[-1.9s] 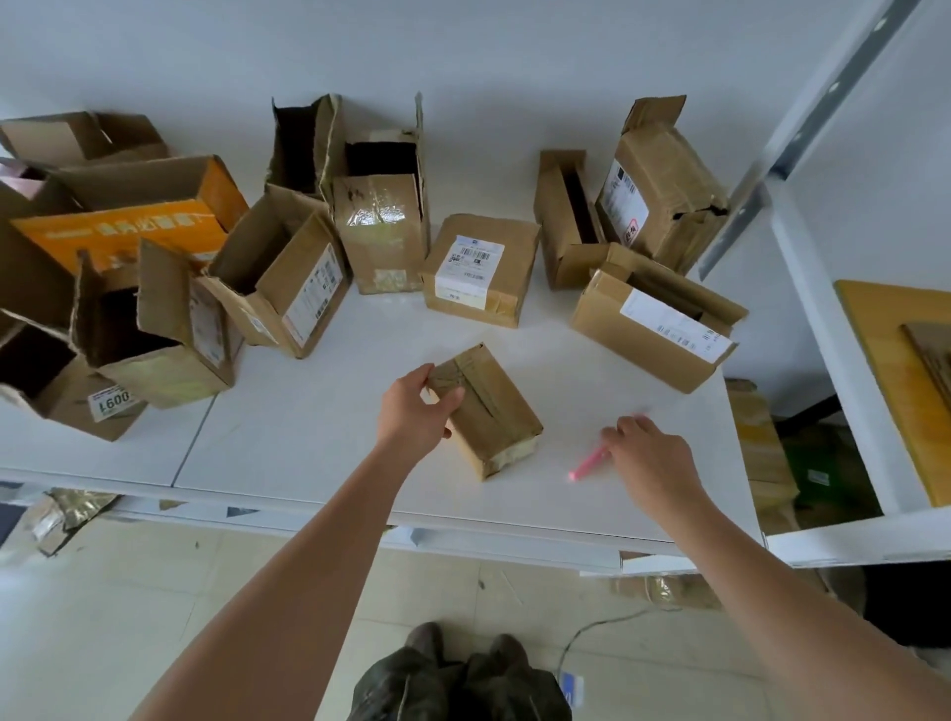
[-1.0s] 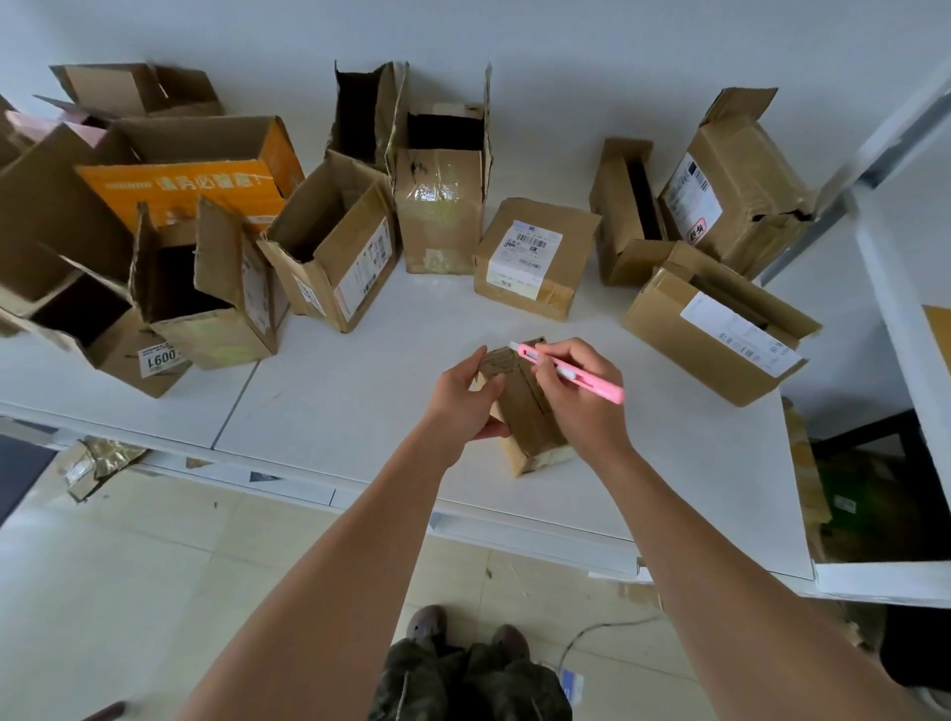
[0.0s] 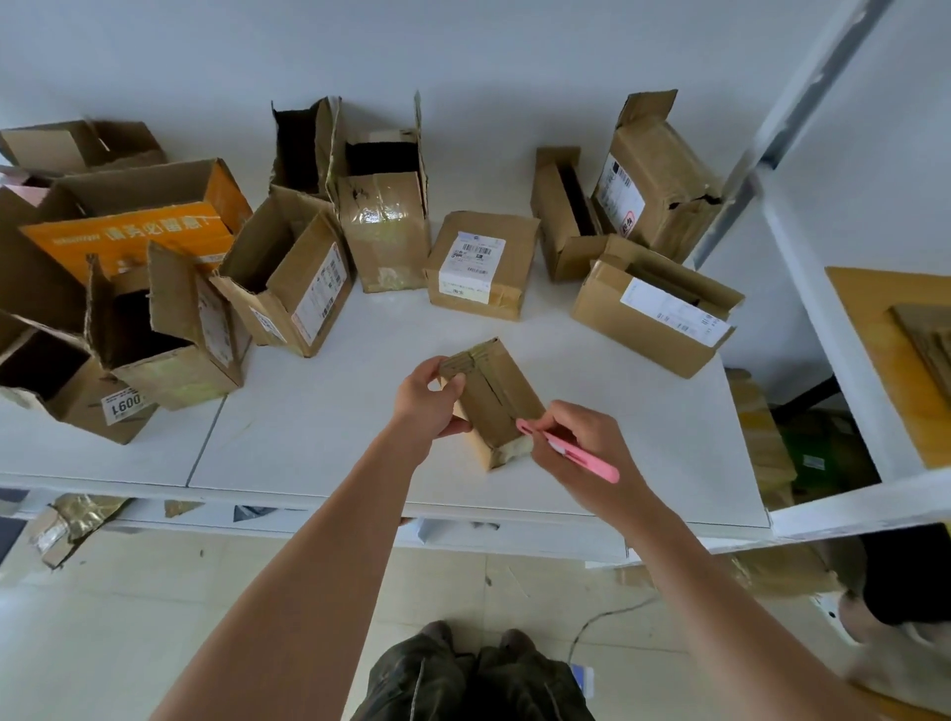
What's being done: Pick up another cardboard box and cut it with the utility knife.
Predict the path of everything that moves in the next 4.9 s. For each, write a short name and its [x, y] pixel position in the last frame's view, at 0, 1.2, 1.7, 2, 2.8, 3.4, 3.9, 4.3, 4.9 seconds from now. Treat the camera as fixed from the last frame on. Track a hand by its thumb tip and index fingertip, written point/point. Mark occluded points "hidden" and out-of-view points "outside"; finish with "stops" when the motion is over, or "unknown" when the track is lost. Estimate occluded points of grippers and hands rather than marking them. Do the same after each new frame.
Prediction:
pink utility knife: [569, 450] [651, 439] [649, 436] [655, 458] [699, 523] [690, 504] [671, 435] [671, 443] [661, 444]
left hand: [458, 375]/[453, 360] [488, 420]/[473, 369] [485, 417]/[472, 366] [483, 418]/[472, 366] [475, 421]/[472, 372] [503, 390]/[456, 382] [495, 401]/[486, 348] [503, 415]/[470, 357] [493, 414]/[471, 356]
right hand: [536, 437]/[542, 445] [581, 400]/[577, 404] [576, 406]/[574, 414] [568, 424]/[570, 432] [581, 462]/[581, 469] [586, 450]/[586, 452] [580, 404]/[580, 405] [580, 409]/[577, 414] [570, 413]/[569, 418]

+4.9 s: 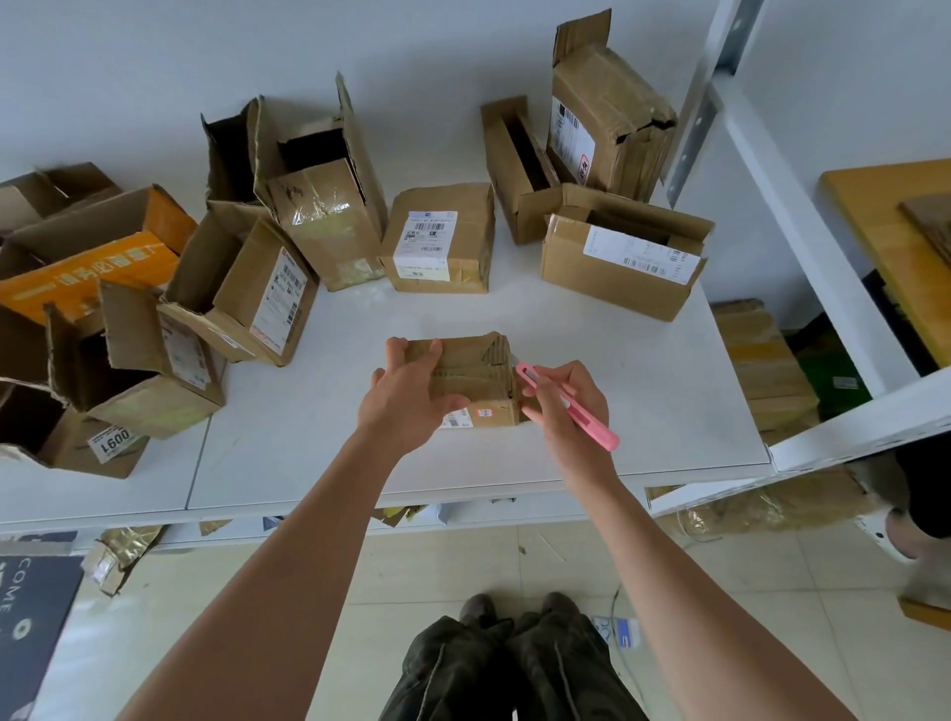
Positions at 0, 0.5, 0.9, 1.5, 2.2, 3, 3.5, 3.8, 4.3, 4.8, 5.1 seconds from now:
small cardboard box: [464, 382] [466, 382] [462, 382] [430, 405] [422, 417] [446, 418] [442, 416] [439, 422] [414, 389] [411, 409] [418, 417]
pink utility knife: [568, 406] [583, 450] [592, 407] [482, 413] stops
left hand: [462, 393]/[433, 338] [462, 391]/[435, 335] [454, 384]/[428, 335] [409, 388]/[373, 353] [404, 409]/[395, 396] [438, 403]/[400, 362] [391, 385]/[398, 403] [401, 378]/[417, 365] [394, 382]/[334, 354] [329, 441]/[358, 414] [383, 422]/[373, 411]
right hand: [537, 379]/[535, 385] [551, 417]/[554, 427] [597, 415]/[589, 374] [463, 393]/[452, 369] [405, 388]/[423, 355] [489, 401]/[486, 400] [505, 403]/[482, 339] [451, 380]/[467, 359] [479, 367]/[482, 402] [507, 419]/[470, 401] [457, 395]/[469, 369]

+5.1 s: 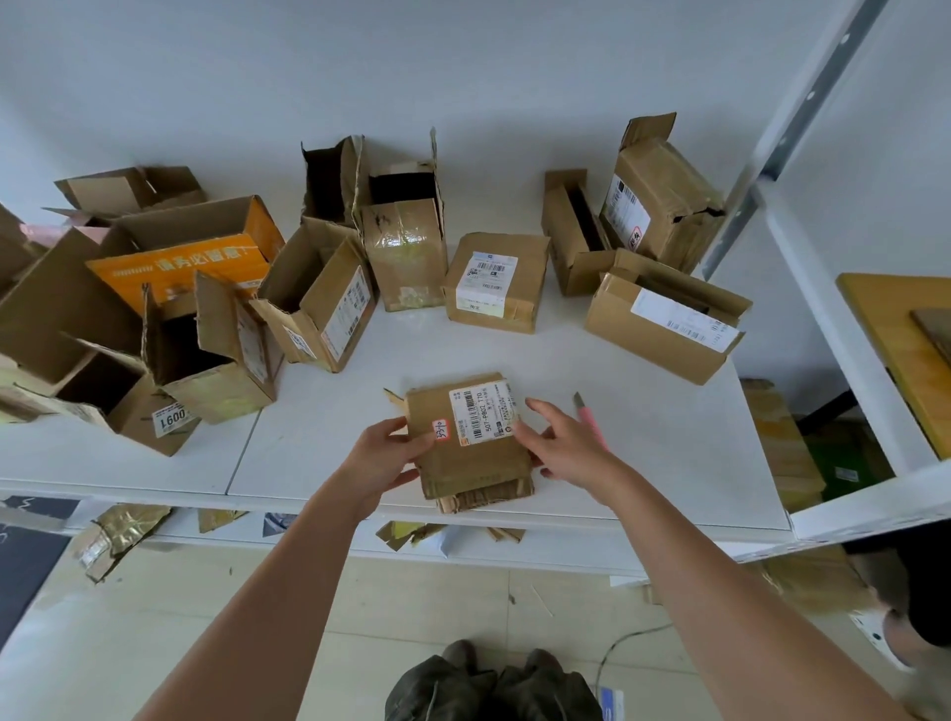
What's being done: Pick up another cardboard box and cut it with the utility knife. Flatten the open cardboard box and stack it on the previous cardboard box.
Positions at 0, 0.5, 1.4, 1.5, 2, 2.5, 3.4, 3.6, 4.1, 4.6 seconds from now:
small cardboard box: [467, 437] [460, 400] [473, 420] [472, 418] [480, 395] [475, 435] [468, 440] [423, 456] [174, 483] outside
left hand: [435, 436]/[421, 426] [396, 426]/[403, 410] [430, 376]/[424, 408] [434, 375]/[431, 405] [452, 388]/[457, 397] [478, 481]/[472, 445] [448, 502]/[460, 458] [391, 515]/[406, 466] [80, 517]/[85, 494] outside
right hand: [510, 421]/[518, 399] [542, 376]/[526, 383] [530, 446]/[521, 401] [529, 451]/[522, 392] [525, 368]/[517, 370] [534, 432]/[546, 388] [554, 452]/[495, 421] [503, 506]/[453, 436] [236, 478]/[237, 481] outside

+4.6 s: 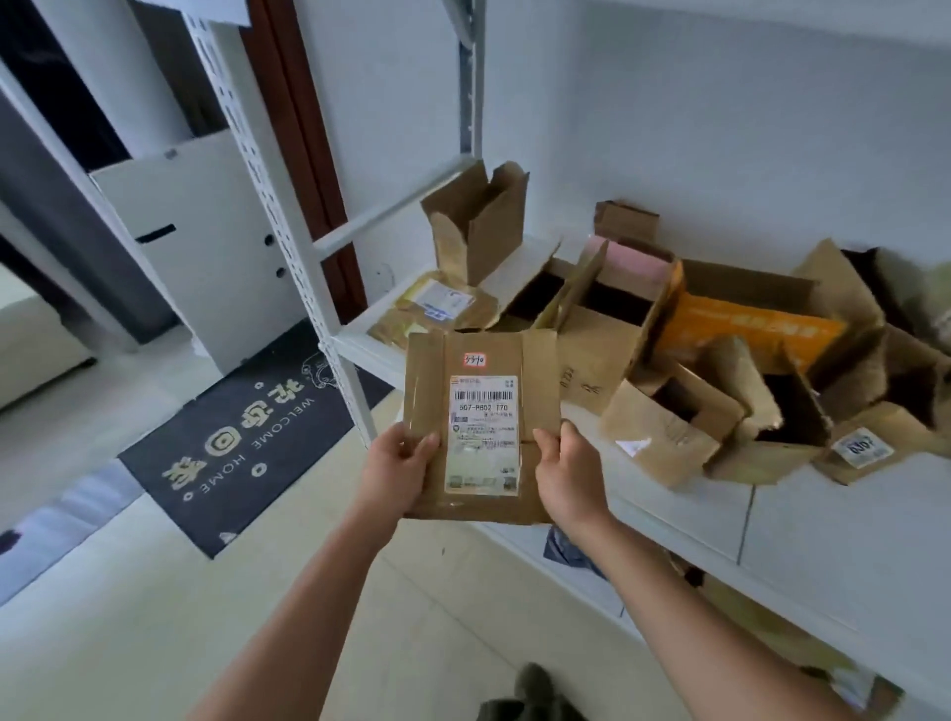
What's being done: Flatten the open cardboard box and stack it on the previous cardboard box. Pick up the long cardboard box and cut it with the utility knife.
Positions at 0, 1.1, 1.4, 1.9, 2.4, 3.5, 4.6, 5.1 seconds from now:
small cardboard box: [481, 425] [440, 322] [436, 311] [435, 312] [435, 312] hidden hidden hidden
long cardboard box: [478, 223] [478, 223] [478, 223] [478, 215] [531, 175] outside outside outside
left hand: [434, 430]/[435, 440] [418, 319]/[425, 298] [416, 306]/[421, 281] [415, 264]/[414, 234] [451, 257]/[434, 227] outside outside outside
right hand: [541, 431]/[541, 452] [435, 320]/[457, 302] [434, 300]/[460, 277] [473, 231]/[468, 248] [568, 155]/[557, 175] outside outside outside

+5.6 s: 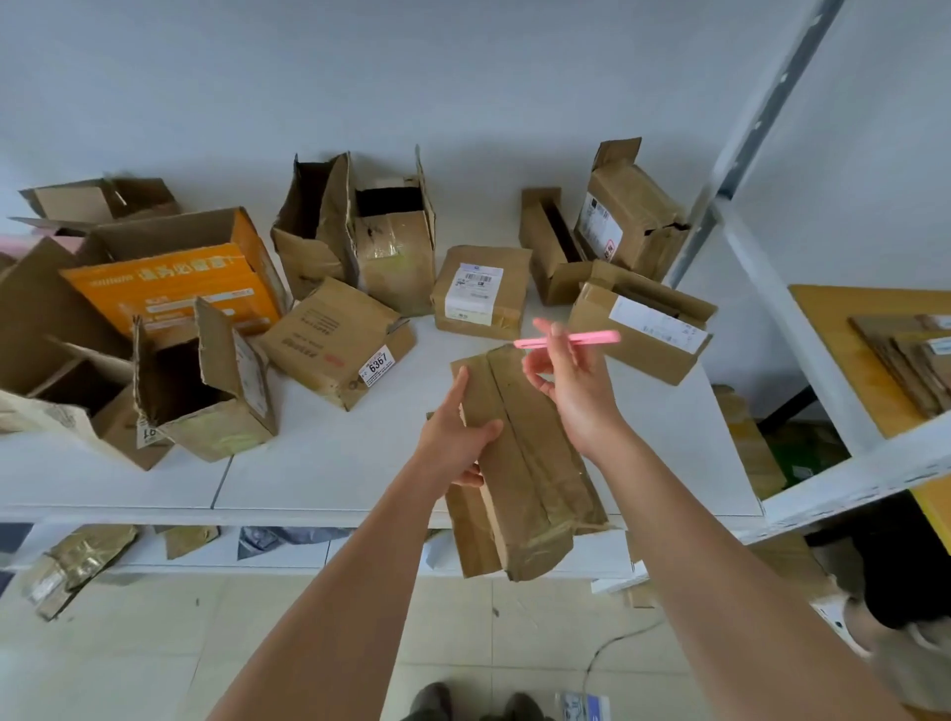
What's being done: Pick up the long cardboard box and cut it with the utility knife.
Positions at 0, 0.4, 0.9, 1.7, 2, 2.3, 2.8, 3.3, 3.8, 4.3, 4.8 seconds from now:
pink utility knife: [566, 340] [554, 367] [534, 378] [622, 537] [713, 586] [703, 514] [715, 482] [705, 483] [700, 483] [704, 532] [702, 498]
long cardboard box: [523, 458] [518, 459] [517, 455] [521, 458] [532, 449] [549, 434] [543, 426] stops
left hand: [500, 422]/[464, 370] [500, 419]/[467, 372] [488, 417]/[469, 370] [494, 416]/[469, 366] [499, 410]/[464, 366] [536, 423]/[478, 386] [583, 441]/[552, 379] stops
right hand: [546, 329]/[533, 323] [529, 352]/[530, 357] [508, 364]/[518, 368] [581, 513]/[603, 533] [666, 537]/[679, 562] [689, 472]/[685, 485] [693, 445]/[683, 450] [680, 445]/[672, 451] [674, 446]/[668, 456] [674, 489]/[671, 500] [675, 458]/[668, 469]

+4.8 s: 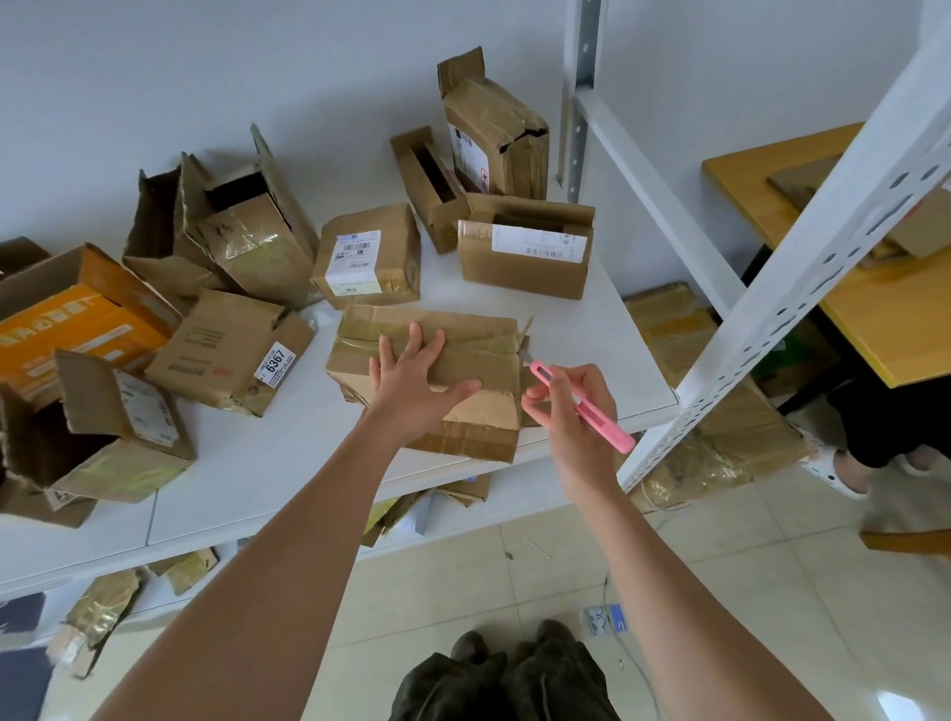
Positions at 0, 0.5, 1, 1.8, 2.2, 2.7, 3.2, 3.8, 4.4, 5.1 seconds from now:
pink utility knife: [581, 406] [590, 401] [603, 415] [518, 367] [532, 383] [516, 376] [522, 376] [558, 400] [559, 379] [543, 369]
long cardboard box: [432, 378] [433, 377] [431, 380] [413, 417] [389, 410] [387, 409] [386, 410] [385, 410] [385, 411] [362, 413]
left hand: [474, 377]/[437, 325] [475, 376]/[436, 326] [478, 365]/[440, 327] [405, 401]/[397, 345] [419, 380]/[402, 335] [431, 397]/[401, 334] [431, 395]/[402, 334] [431, 398]/[405, 334] [428, 401]/[415, 343] [350, 386]/[268, 354]
right hand: [552, 374]/[547, 387] [559, 370]/[557, 381] [569, 379]/[565, 391] [507, 330]/[509, 334] [511, 356]/[508, 364] [497, 353]/[494, 363] [499, 354]/[501, 365] [525, 380]/[526, 390] [552, 362]/[557, 352] [400, 374]/[389, 351]

